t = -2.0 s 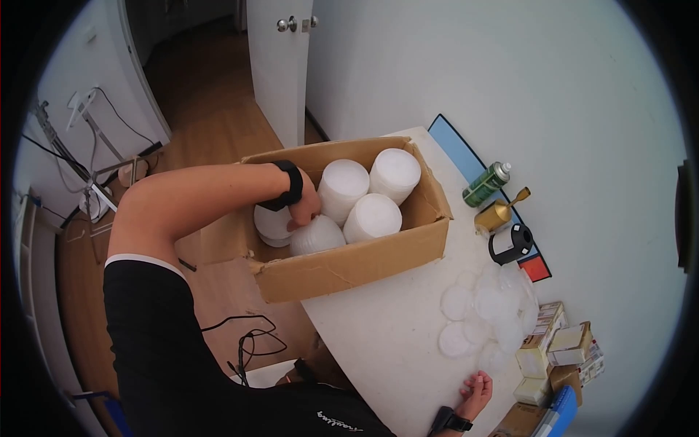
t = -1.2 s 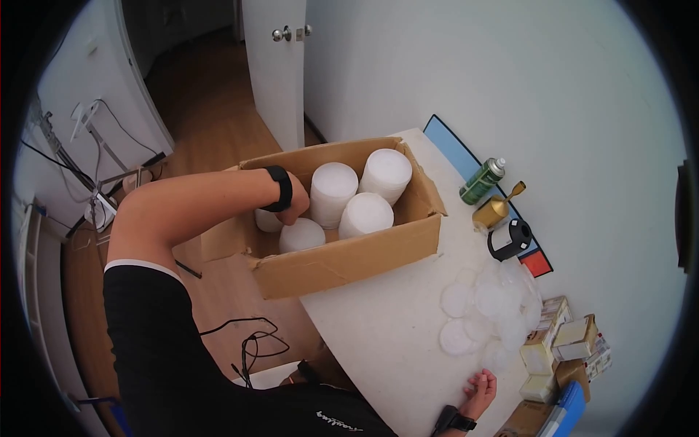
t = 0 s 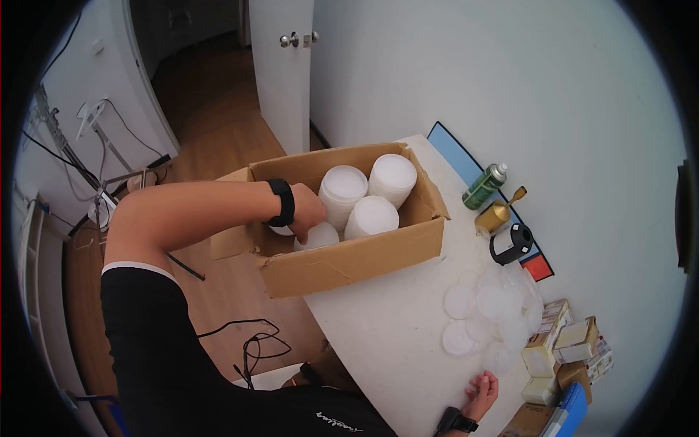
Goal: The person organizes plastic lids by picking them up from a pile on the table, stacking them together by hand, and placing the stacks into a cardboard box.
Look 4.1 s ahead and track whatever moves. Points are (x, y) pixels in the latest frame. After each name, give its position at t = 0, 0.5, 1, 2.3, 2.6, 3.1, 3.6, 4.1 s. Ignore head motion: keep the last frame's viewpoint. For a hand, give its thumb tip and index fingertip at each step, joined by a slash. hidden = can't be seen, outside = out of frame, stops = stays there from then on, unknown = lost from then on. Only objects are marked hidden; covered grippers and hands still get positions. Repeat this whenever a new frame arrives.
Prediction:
left hand: (302, 244)/(306, 219) (303, 251)/(301, 233) (308, 247)/(311, 232) (296, 233)/(305, 221) (307, 212)/(302, 205) (300, 222)/(299, 218) (328, 208)/(328, 213) (474, 296)/(472, 286)

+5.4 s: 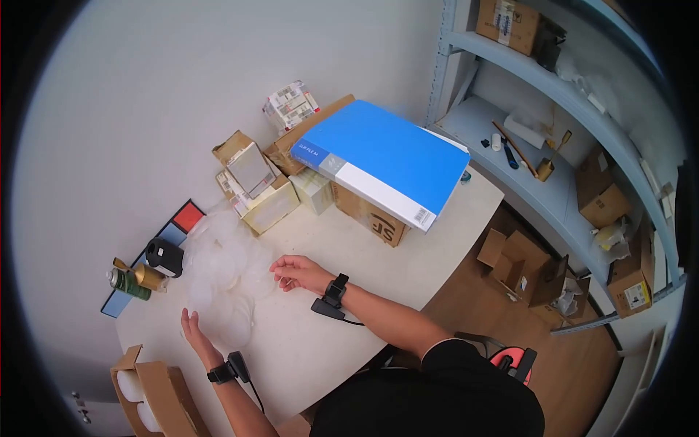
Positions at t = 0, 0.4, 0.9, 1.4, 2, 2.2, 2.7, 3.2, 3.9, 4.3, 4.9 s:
small stack of translucent plastic lids: hidden hidden hidden hidden hidden hidden (219, 336) (231, 338) (261, 321) (268, 320) (261, 329)
left hand: (194, 311)/(186, 306) (197, 319)/(194, 314) (223, 323)/(200, 316) (204, 329)/(201, 325) (228, 331)/(209, 321) (240, 334)/(210, 320) (232, 342)/(202, 328) (248, 352)/(211, 326) (284, 346)/(231, 306) (278, 343)/(243, 307) (262, 340)/(239, 310)
right hand: (276, 270)/(272, 271) (277, 270)/(272, 272) (278, 270)/(274, 271) (280, 270)/(275, 271) (281, 269)/(274, 270) (281, 269)/(275, 270) (281, 270)/(275, 272) (265, 299)/(261, 295) (265, 309)/(253, 303) (271, 311)/(261, 306) (269, 327)/(262, 313)

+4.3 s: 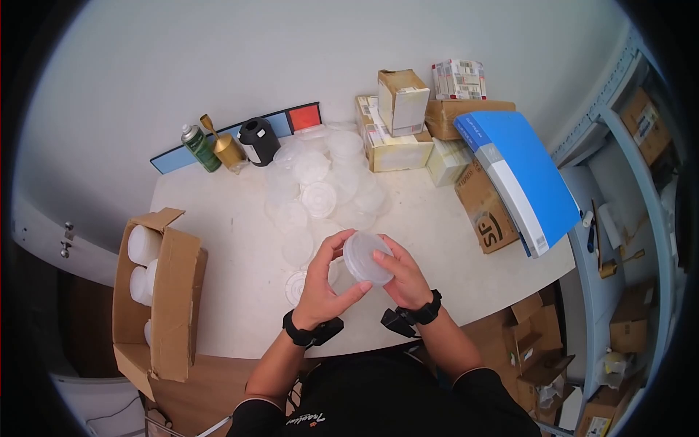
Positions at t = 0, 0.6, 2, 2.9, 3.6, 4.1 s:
small stack of translucent plastic lids: (368, 258) (352, 262) (361, 282) (357, 284) (330, 274) (335, 271)
left hand: (368, 285)/(351, 232) (356, 275)/(342, 232) (341, 269)/(359, 259) (326, 261)/(355, 259) (299, 273)/(342, 245) (306, 250)/(352, 247)
right hand: (376, 251)/(362, 239) (361, 265)/(354, 247) (351, 316)/(354, 250) (347, 313)/(354, 253) (363, 296)/(385, 237) (358, 294)/(371, 239)

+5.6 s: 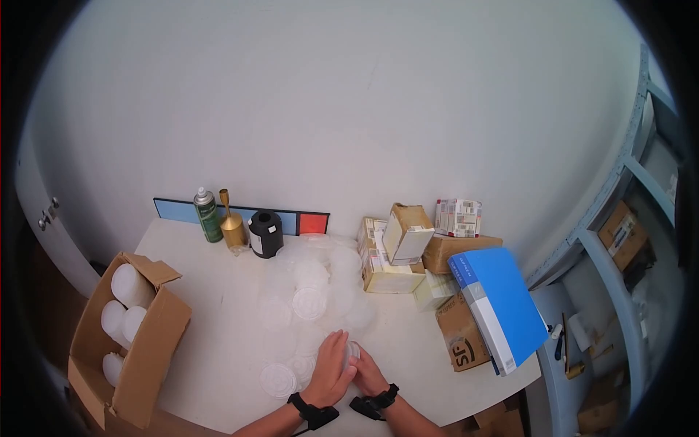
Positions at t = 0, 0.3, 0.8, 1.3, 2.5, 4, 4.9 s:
small stack of translucent plastic lids: (352, 353) (352, 355) (350, 359) (347, 357) (329, 348) (351, 351) (348, 361)
left hand: (355, 367)/(344, 334) (340, 358)/(341, 335) (346, 366)/(341, 336) (345, 367)/(338, 334) (318, 358)/(303, 323) (340, 361)/(340, 353) (351, 372)/(347, 360)
right hand: (348, 354)/(340, 340) (341, 368)/(353, 333) (336, 382)/(351, 332) (336, 380)/(353, 328) (384, 347)/(410, 316) (356, 356)/(360, 350) (336, 370)/(355, 342)

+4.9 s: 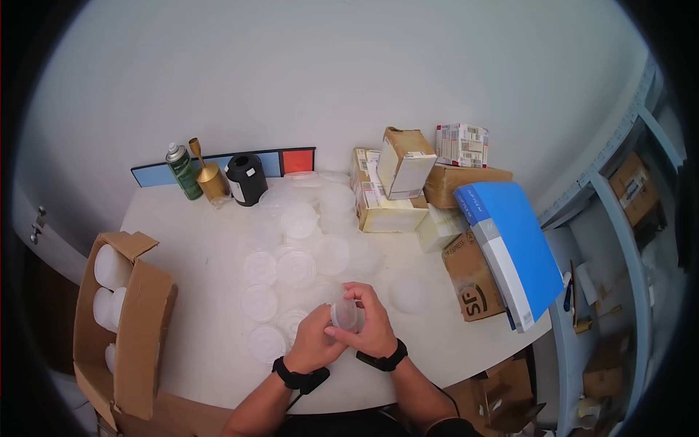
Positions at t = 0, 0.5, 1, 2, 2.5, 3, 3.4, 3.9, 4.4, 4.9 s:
small stack of translucent plastic lids: (345, 317) (325, 302) (324, 302) (319, 307) (325, 303) (341, 306) (350, 311) (344, 318) (344, 318) (336, 323)
left hand: (349, 330)/(343, 317) (326, 316)/(310, 290) (333, 325)/(318, 286) (290, 293)/(328, 289) (304, 310)/(325, 284) (334, 316)/(326, 285) (320, 303)/(327, 304) (320, 304)/(325, 313) stops
right hand: (332, 329)/(350, 295) (411, 303)/(432, 277) (401, 314)/(416, 285) (397, 299)/(417, 280) (338, 318)/(351, 302) (355, 306)/(355, 304) (359, 300)/(366, 288) (329, 334)/(345, 289) (336, 337)/(346, 288) (325, 343)/(333, 291)

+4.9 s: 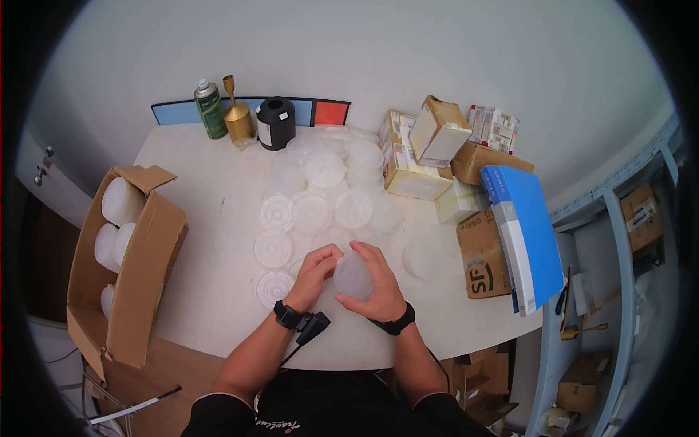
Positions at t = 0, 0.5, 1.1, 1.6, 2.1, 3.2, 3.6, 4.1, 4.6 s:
small stack of translucent plastic lids: (354, 276) (354, 275) (355, 276) (355, 276) (355, 274) (434, 251) (429, 258) (446, 253) (426, 258)
left hand: (339, 255)/(341, 265) (336, 252)/(339, 263) (337, 253)/(340, 263) (338, 255)/(341, 263) (346, 262)/(341, 262) (310, 242)/(311, 245) (260, 234)/(250, 222) (273, 239)/(259, 221) (272, 240)/(263, 224)
right hand: (341, 295)/(358, 242) (339, 294)/(358, 241) (340, 295)/(358, 243) (341, 295)/(358, 243) (339, 294)/(360, 242) (416, 268)/(442, 246) (421, 272)/(439, 251) (434, 267)/(454, 249) (420, 274)/(435, 253)

